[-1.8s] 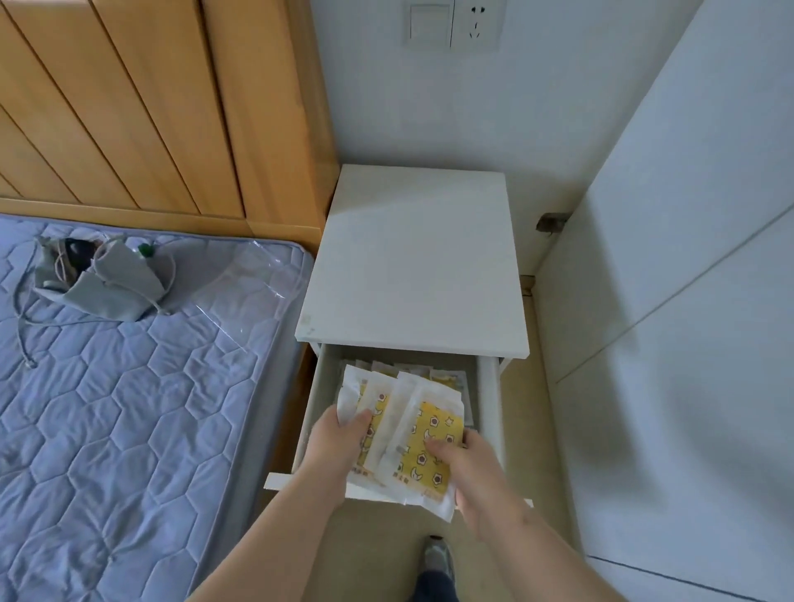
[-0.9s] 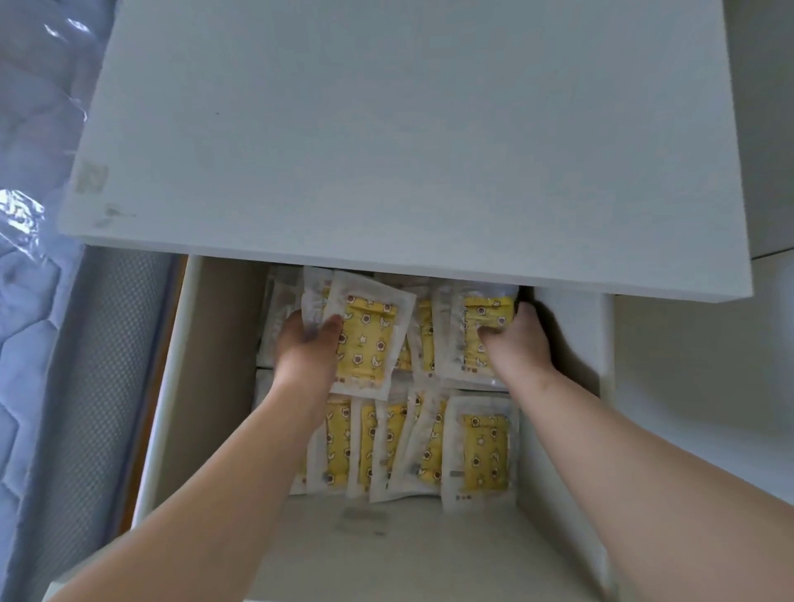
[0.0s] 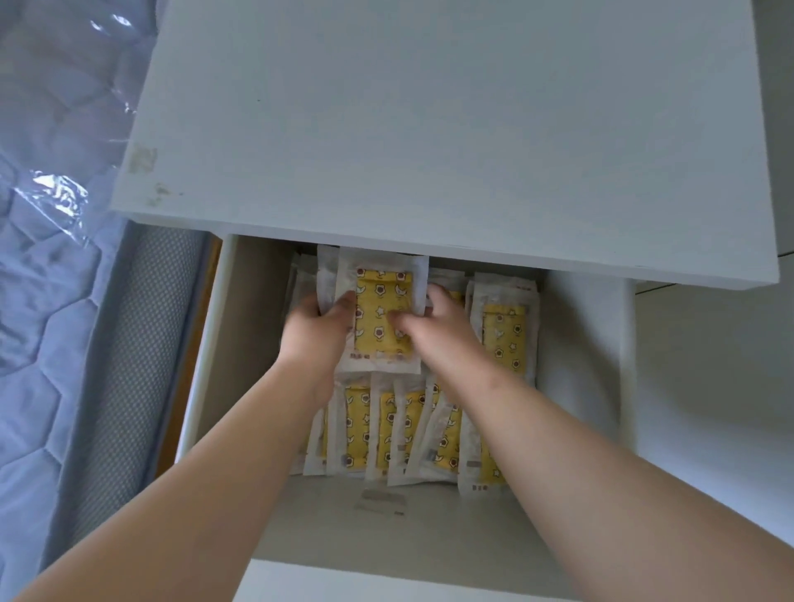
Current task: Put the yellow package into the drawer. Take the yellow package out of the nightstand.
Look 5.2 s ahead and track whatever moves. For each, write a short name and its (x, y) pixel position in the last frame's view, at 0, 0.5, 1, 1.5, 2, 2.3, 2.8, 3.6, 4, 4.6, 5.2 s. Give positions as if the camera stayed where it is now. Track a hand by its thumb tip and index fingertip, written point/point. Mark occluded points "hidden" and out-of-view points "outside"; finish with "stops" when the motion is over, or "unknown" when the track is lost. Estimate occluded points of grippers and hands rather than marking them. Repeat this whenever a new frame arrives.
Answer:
yellow packet in white wrapper: (382, 313) (342, 284) (306, 257) hidden hidden hidden hidden hidden hidden hidden hidden
yellow packet in white wrapper: (329, 283) (318, 292) (306, 302) hidden hidden hidden hidden hidden hidden hidden hidden

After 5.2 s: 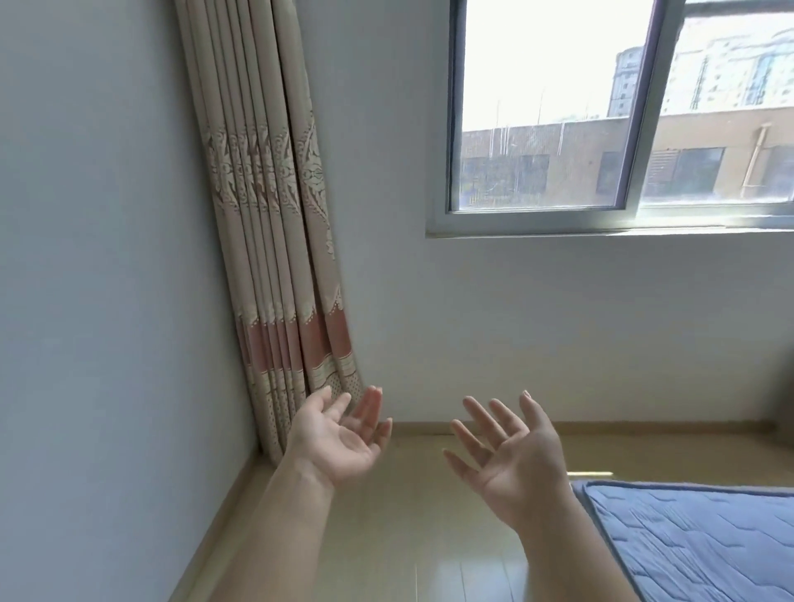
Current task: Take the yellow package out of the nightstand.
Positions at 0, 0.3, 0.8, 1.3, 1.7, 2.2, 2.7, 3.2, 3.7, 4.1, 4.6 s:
left hand: (339, 377)/(358, 377) (365, 315)/(389, 307) (425, 271)/(434, 276) (530, 266)/(537, 265) (629, 267)/(635, 265) (770, 275)/(778, 274) outside outside outside outside outside
right hand: (513, 386)/(481, 389) (522, 312)/(491, 311) (525, 277)/(509, 282) (583, 276)/(573, 275) (677, 276)/(667, 275) outside outside outside outside outside outside

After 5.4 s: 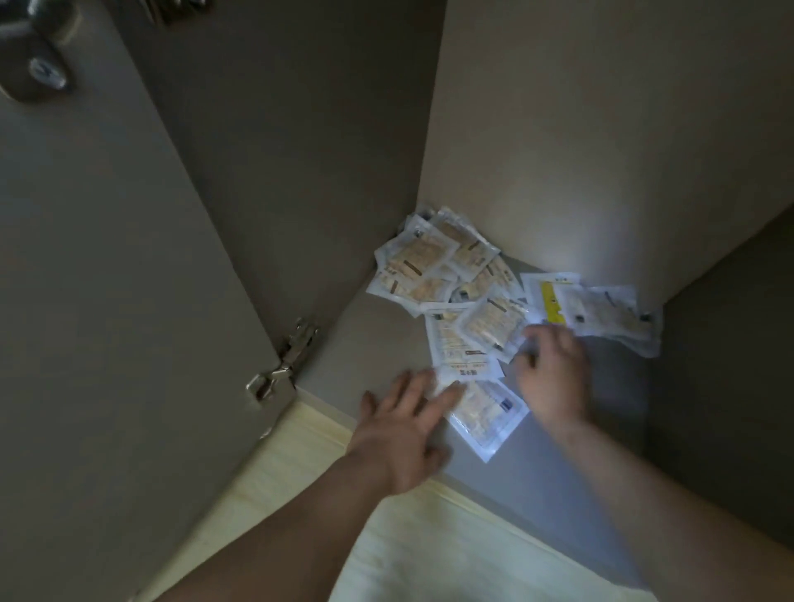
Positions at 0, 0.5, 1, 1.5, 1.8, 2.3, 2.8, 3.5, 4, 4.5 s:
bunch of yellow packets: (474, 387) (460, 379) (387, 365) (398, 365) (400, 369) (402, 399) (406, 417) (398, 424) (396, 428) (368, 414)
yellow packet in white wrapper: (550, 300) (550, 300) (550, 300) (550, 300) (550, 300) (550, 300) (550, 300) (550, 300) (550, 300) (480, 358)
left hand: (449, 445)/(461, 378) (450, 439)/(451, 391) (398, 466)/(363, 407) (424, 435)/(417, 377) (409, 494)/(400, 423) (408, 437)/(432, 388) (390, 427)/(430, 394) (403, 448)/(405, 418) (406, 438)/(402, 417) (377, 411)/(368, 390)
right hand: (524, 355)/(523, 335) (531, 351)/(544, 323) (466, 419)/(462, 414) (448, 421)/(457, 373) (451, 438)/(464, 395) (456, 456)/(478, 399) (474, 491)/(473, 418) (531, 398)/(516, 380) (447, 457)/(437, 454) (455, 420)/(475, 370)

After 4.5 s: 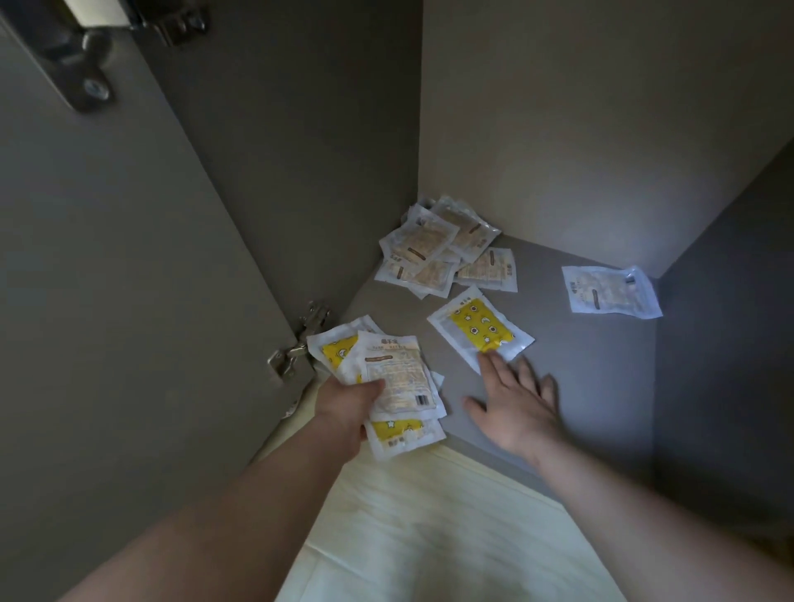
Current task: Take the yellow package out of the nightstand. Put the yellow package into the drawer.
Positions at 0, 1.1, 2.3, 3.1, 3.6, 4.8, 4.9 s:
bunch of yellow packets: (378, 387) (386, 363) hidden hidden hidden hidden hidden
yellow packet in white wrapper: (480, 328) (413, 342) hidden hidden hidden hidden hidden
left hand: (386, 381)/(377, 364) (414, 365)/(418, 353) unknown
right hand: (460, 387)/(478, 340) (416, 352)/(410, 365) unknown

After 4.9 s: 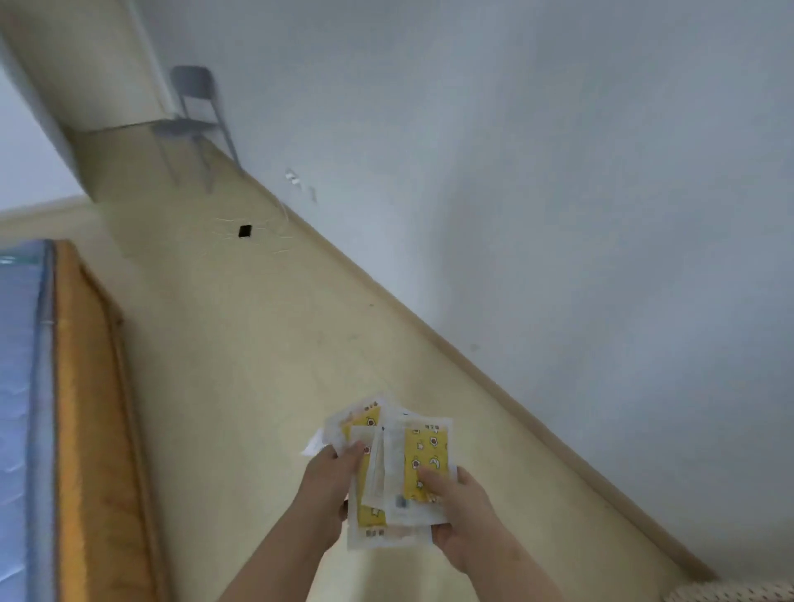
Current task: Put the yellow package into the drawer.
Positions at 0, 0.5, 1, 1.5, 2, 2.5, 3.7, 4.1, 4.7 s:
bunch of yellow packets: (382, 474) (274, 287) (211, 175) (142, 117) (69, 75) outside outside outside outside
yellow packet in white wrapper: (422, 465) (308, 290) (233, 184) (159, 126) (88, 84) outside outside outside outside
left hand: (364, 448)/(375, 447) (266, 292)/(272, 289) (201, 183)/(207, 185) (135, 117)/(138, 118) (67, 77)/(69, 77) outside outside outside outside
right hand: (414, 482)/(415, 474) (305, 302)/(304, 303) (230, 190)/(231, 194) (158, 132)/(157, 138) (86, 90)/(87, 97) outside outside outside outside

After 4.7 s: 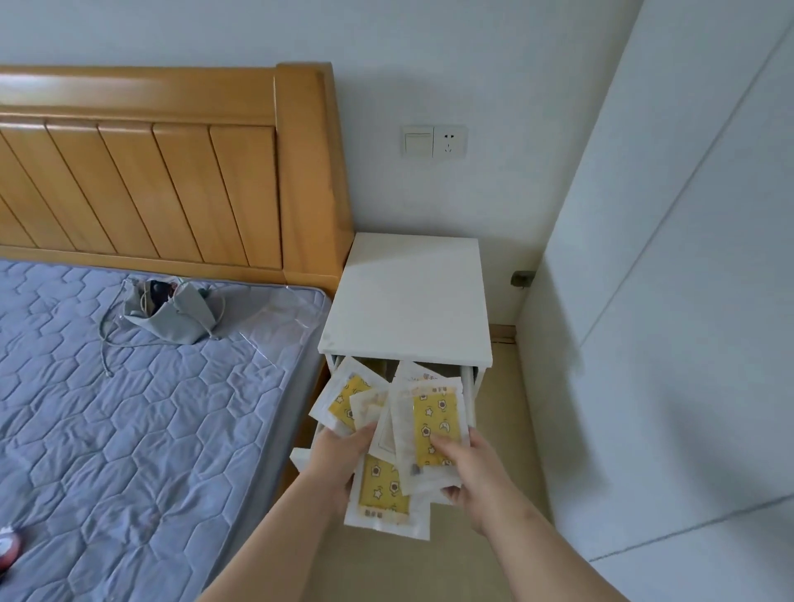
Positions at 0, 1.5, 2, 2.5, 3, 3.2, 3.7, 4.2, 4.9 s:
bunch of yellow packets: (378, 449) (387, 292) (387, 292) (386, 310) (394, 319) (392, 329) (385, 339) (381, 341) (374, 383)
yellow packet in white wrapper: (433, 431) (415, 347) (424, 314) (434, 322) (435, 322) (428, 325) (414, 362) (422, 334) (400, 385)
left hand: (380, 428)/(377, 423) (379, 332)/(380, 336) (421, 324)/(426, 331) (407, 316)/(387, 293) (410, 330)/(403, 306) (408, 339)/(396, 314) (404, 343)/(388, 318) (394, 332)/(378, 315) (387, 384)/(382, 371)
right hand: (425, 445)/(429, 434) (417, 352)/(413, 350) (421, 309)/(418, 318) (438, 320)/(437, 318) (439, 321)/(437, 315) (431, 326)/(429, 317) (421, 357)/(420, 351) (429, 327)/(427, 323) (401, 379)/(400, 375)

